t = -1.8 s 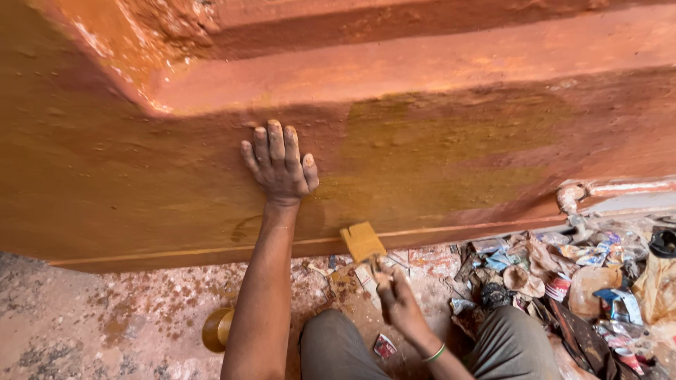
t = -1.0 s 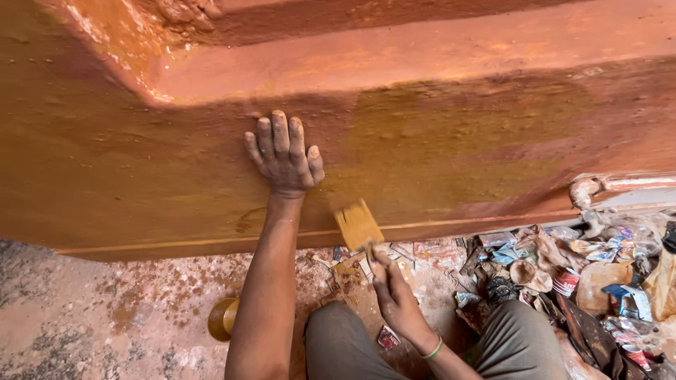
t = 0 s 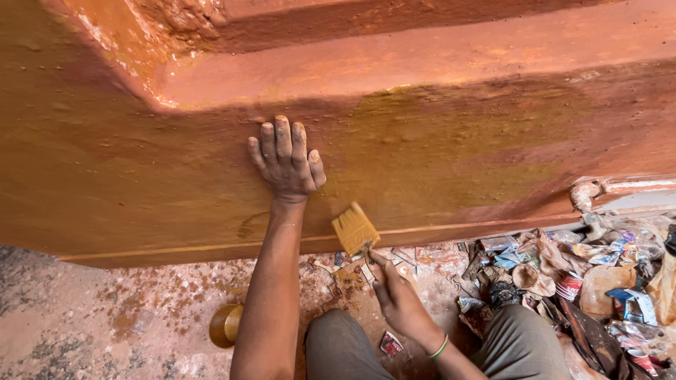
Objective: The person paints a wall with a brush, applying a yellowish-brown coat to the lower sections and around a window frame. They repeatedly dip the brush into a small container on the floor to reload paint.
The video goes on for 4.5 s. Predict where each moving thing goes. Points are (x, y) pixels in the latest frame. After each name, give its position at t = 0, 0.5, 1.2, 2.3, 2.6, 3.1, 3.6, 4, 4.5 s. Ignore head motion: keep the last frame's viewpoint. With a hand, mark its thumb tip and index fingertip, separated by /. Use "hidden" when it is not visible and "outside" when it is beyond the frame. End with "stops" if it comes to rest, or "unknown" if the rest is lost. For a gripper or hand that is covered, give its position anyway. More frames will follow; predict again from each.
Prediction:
wide flat paintbrush with wooden handle: (364, 246) (443, 176) (419, 228) (420, 253) (445, 229) (543, 182) (382, 253) (402, 173) (373, 227)
left hand: (310, 152)/(298, 124) (309, 151)/(295, 123) (313, 148)/(298, 120) (317, 146)/(302, 116) (315, 146)/(300, 113) (311, 146)/(294, 113) (310, 144)/(294, 114) (314, 148)/(305, 115) (322, 151)/(314, 118)
right hand: (372, 277)/(369, 250) (468, 244)/(466, 194) (426, 264)/(423, 237) (428, 289)/(431, 264) (455, 268)/(458, 237) (543, 242)/(559, 203) (387, 276)/(384, 252) (436, 210)/(416, 179) (379, 259)/(382, 237)

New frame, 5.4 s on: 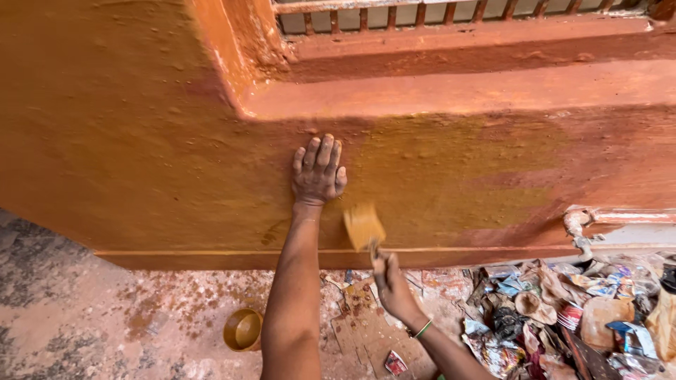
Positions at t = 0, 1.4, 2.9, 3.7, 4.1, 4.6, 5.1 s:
wide flat paintbrush with wooden handle: (372, 244) (524, 180) (587, 192) (593, 193) (461, 187) outside (588, 192)
left hand: (341, 166)/(338, 139) (340, 157)/(334, 130) (410, 131)/(396, 96) (406, 134)/(393, 101) (406, 134)/(393, 102) (405, 132)/(392, 100) (401, 137)/(391, 104)
right hand: (375, 265)/(375, 245) (521, 224)/(529, 202) (588, 233)/(589, 211) (581, 236)/(594, 212) (477, 226)/(470, 200) outside (580, 224)/(585, 198)

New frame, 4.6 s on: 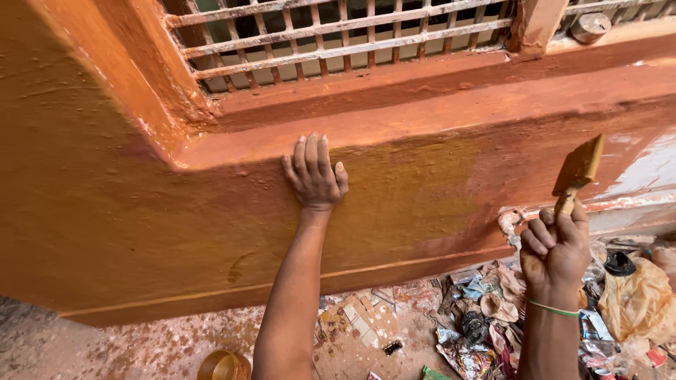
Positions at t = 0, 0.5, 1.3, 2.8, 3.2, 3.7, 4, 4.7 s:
wide flat paintbrush with wooden handle: (571, 188) (495, 193) (465, 223) (308, 220) (441, 192) (313, 211) (409, 185) (316, 237)
left hand: (336, 161)/(321, 135) (333, 166)/(319, 139) (267, 162)/(242, 129) (234, 163)/(221, 139) (233, 164)/(221, 139) (235, 161)/(222, 136) stops
right hand: (563, 206)/(565, 190) (493, 221)/(495, 198) (471, 246)/(462, 223) (318, 249)/(313, 232) (446, 213)/(439, 194) (315, 245)/(315, 220) (425, 205)/(409, 188) (326, 262)/(322, 244)

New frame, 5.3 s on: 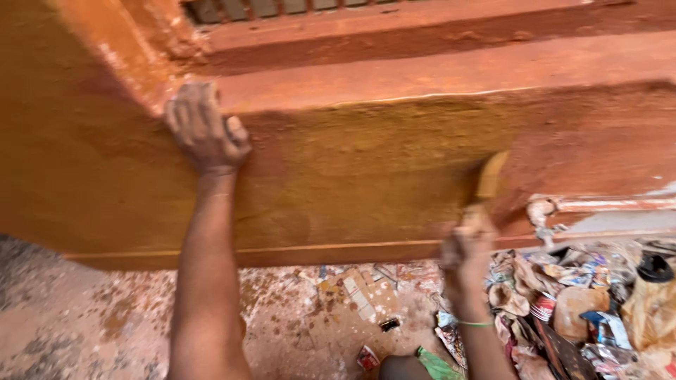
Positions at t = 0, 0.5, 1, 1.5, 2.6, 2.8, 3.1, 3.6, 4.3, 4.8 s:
wide flat paintbrush with wooden handle: (481, 202) (316, 210) (295, 239) (286, 179) (276, 213) (281, 261) (256, 218) (273, 236) (300, 192) (307, 243)
left hand: (227, 110)/(211, 78) (246, 114)/(235, 73) (251, 121)/(251, 88) (201, 127)/(190, 92) (186, 143)/(186, 108) (185, 143)/(188, 108) (185, 141)/(186, 106) (182, 140)/(184, 106) (187, 141)/(162, 101) (182, 138)/(158, 97)
right hand: (461, 224)/(464, 221) (323, 231)/(313, 207) (297, 260)/(296, 243) (290, 233)/(299, 193) (277, 246)/(282, 224) (278, 283)/(284, 265) (260, 255)/(262, 228) (273, 268)/(282, 245) (296, 246)/(306, 208) (305, 267)/(308, 250)

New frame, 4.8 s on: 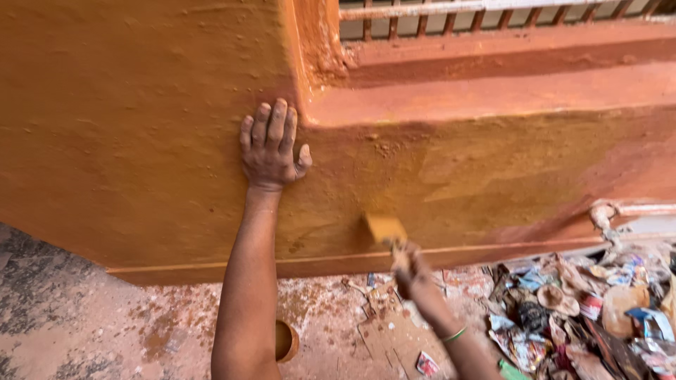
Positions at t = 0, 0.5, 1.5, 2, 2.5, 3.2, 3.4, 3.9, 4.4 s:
wide flat paintbrush with wooden handle: (394, 243) (393, 214) (351, 276) (300, 324) (278, 339) (280, 341) (281, 305) (508, 224) (320, 253)
left hand: (303, 143)/(291, 107) (304, 140)/(293, 104) (305, 129)/(295, 103) (257, 260)/(227, 234) (251, 370)/(228, 353) outside/(257, 363) outside (302, 148)/(300, 114) (323, 145)/(326, 113)
right hand: (397, 264)/(393, 250) (388, 246)/(395, 216) (356, 307)/(363, 308) (316, 342)/(314, 332) (291, 345)/(289, 339) (292, 350)/(294, 342) (305, 319)/(304, 295) (516, 266)/(511, 245) (343, 268)/(329, 281)

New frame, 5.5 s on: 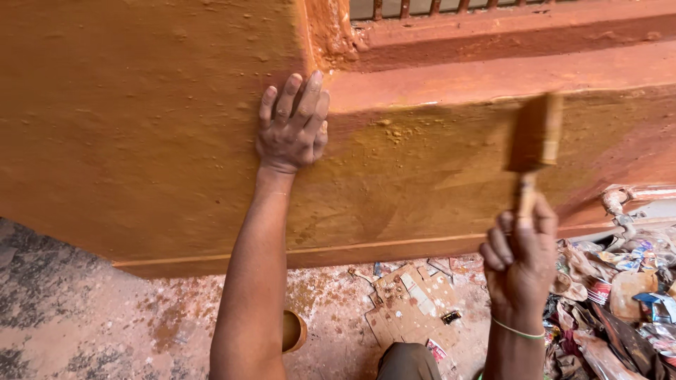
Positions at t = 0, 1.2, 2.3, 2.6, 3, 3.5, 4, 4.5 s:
wide flat paintbrush with wooden handle: (529, 170) (331, 239) (438, 226) (396, 239) (297, 256) (367, 207) (233, 219) (416, 205)
left hand: (322, 119)/(324, 89) (321, 117)/(324, 88) (322, 95)/(317, 60) (420, 273)/(432, 272) (312, 287)/(301, 267) (385, 236)/(388, 236) (264, 237)/(261, 228) (399, 238)/(400, 228)
right hand: (522, 215)/(525, 189) (354, 259)/(346, 251) (452, 272)/(451, 247) (426, 278)/(421, 256) (461, 129)/(481, 91) (459, 136)/(476, 101) stops

